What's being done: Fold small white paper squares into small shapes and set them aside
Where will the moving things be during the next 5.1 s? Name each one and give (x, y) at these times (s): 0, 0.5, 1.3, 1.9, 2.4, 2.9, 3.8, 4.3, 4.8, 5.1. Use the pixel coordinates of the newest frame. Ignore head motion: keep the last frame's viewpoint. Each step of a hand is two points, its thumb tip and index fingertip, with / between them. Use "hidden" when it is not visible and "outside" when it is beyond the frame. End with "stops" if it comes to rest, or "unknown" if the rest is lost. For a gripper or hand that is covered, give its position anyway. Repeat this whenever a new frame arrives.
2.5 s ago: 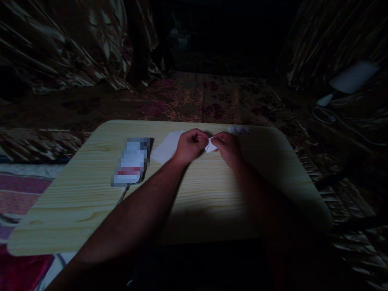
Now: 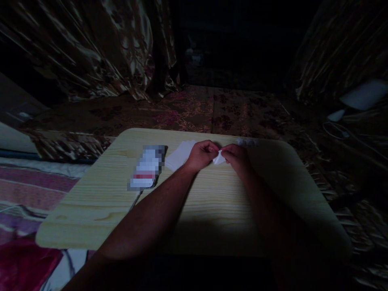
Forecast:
folded white paper square: (219, 158) (220, 159) (218, 152) (217, 153) (216, 153) (218, 151) (219, 152) (219, 150) (222, 147) (218, 148)
left hand: (221, 153)/(218, 151) (222, 156)/(220, 150) (221, 149)/(216, 150) (223, 151)/(218, 150) (221, 150)/(216, 150) (213, 141)/(214, 146) (218, 147)/(215, 150) (219, 146)/(213, 150) (224, 152)/(217, 150) (218, 144)/(214, 147)

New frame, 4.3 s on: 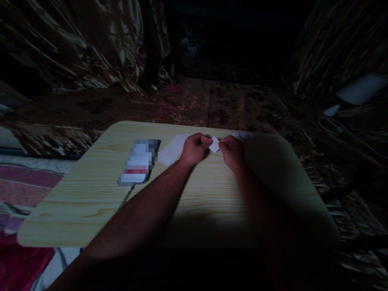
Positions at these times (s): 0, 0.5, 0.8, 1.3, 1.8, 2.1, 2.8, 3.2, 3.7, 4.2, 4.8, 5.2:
left hand: (214, 140)/(208, 144) (218, 146)/(212, 145) (212, 138)/(208, 141) (216, 144)/(208, 147) (215, 146)/(209, 149) (214, 145)/(209, 147) (216, 144)/(211, 147) (217, 145)/(212, 147) (218, 146)/(212, 148) (218, 147)/(213, 150) stops

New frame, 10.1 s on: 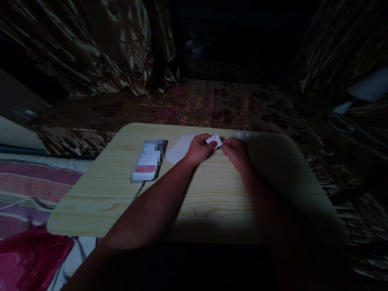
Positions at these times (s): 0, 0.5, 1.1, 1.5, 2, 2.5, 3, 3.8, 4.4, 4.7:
folded white paper square: (215, 141) (216, 141) (218, 144) (219, 144) (215, 139) (215, 139) (215, 140) (220, 145) (219, 150) (219, 149)
left hand: (219, 143)/(214, 146) (214, 139)/(213, 140) (218, 142)/(217, 138) (220, 144)/(217, 141) (218, 143)/(215, 139) (217, 143)/(215, 140) (217, 145)/(215, 140) (219, 144)/(217, 142) stops
right hand: (222, 146)/(222, 147) (221, 146)/(222, 139) (224, 140)/(225, 145) (223, 140)/(226, 144) (217, 145)/(222, 141) (215, 148)/(222, 138) (216, 148)/(221, 138) (223, 144)/(221, 143) (226, 145)/(224, 145) (222, 147)/(224, 141)

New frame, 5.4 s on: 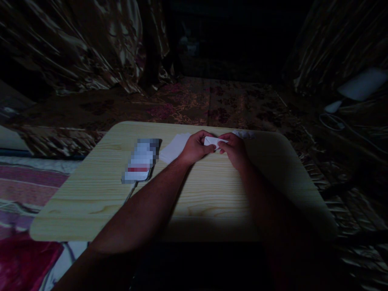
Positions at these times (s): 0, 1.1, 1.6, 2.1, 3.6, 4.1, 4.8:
left hand: (218, 148)/(213, 139) (217, 149)/(212, 144) (216, 147)/(211, 141) (211, 139)/(210, 140) (216, 142)/(213, 144) (217, 143)/(213, 145) (213, 142)/(214, 144)
right hand: (218, 142)/(219, 139) (218, 140)/(219, 142) (221, 136)/(222, 145) (222, 136)/(224, 139) (216, 144)/(218, 146) (215, 145)/(217, 147) (217, 142)/(217, 140)

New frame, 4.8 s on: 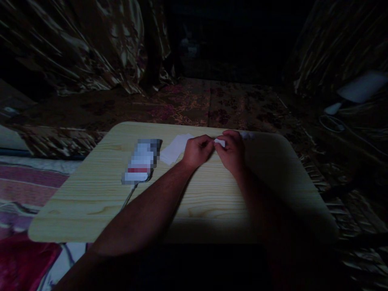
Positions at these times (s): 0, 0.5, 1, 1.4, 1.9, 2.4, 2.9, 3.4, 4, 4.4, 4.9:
folded white paper square: (220, 143) (217, 143) (215, 143) (216, 145) (215, 144) (215, 143) (215, 145) (214, 146) stops

